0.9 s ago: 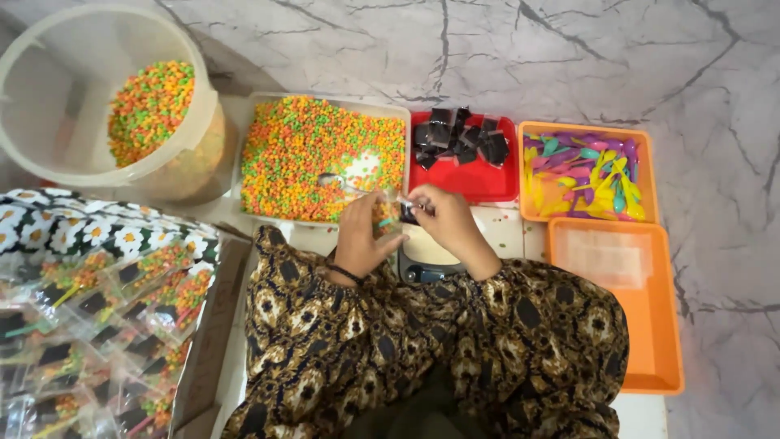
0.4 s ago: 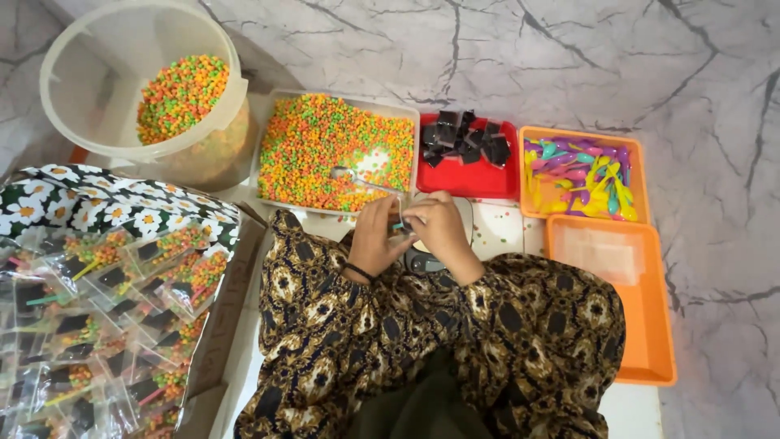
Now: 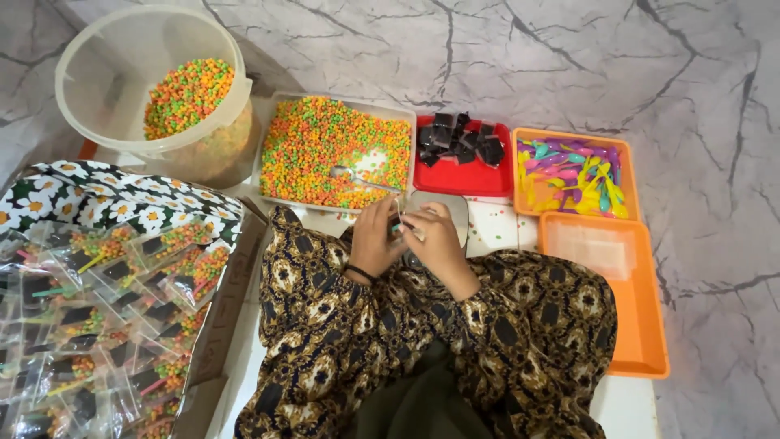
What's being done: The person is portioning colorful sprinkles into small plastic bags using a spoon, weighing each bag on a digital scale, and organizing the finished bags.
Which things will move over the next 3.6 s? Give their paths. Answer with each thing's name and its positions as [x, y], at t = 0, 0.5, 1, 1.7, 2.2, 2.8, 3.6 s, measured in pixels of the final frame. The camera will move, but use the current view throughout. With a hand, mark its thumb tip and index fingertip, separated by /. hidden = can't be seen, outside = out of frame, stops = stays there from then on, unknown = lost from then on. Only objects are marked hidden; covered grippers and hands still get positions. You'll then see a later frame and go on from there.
small clear bag of sprinkles with teal spoon: [397, 226] [406, 249] [426, 267] [443, 267] [438, 274] [389, 246] [187, 256]
left hand: [416, 236]/[397, 197] [421, 254]/[400, 218] [429, 244]/[429, 241] [443, 244]/[442, 241] [444, 245]/[443, 241] [382, 227]/[377, 223] [156, 260]/[153, 258]
right hand: [403, 228]/[402, 217] [416, 239]/[421, 234] [436, 251]/[439, 244] [453, 251]/[471, 232] [467, 249]/[475, 238] [476, 252]/[480, 242] [478, 249]/[479, 247]

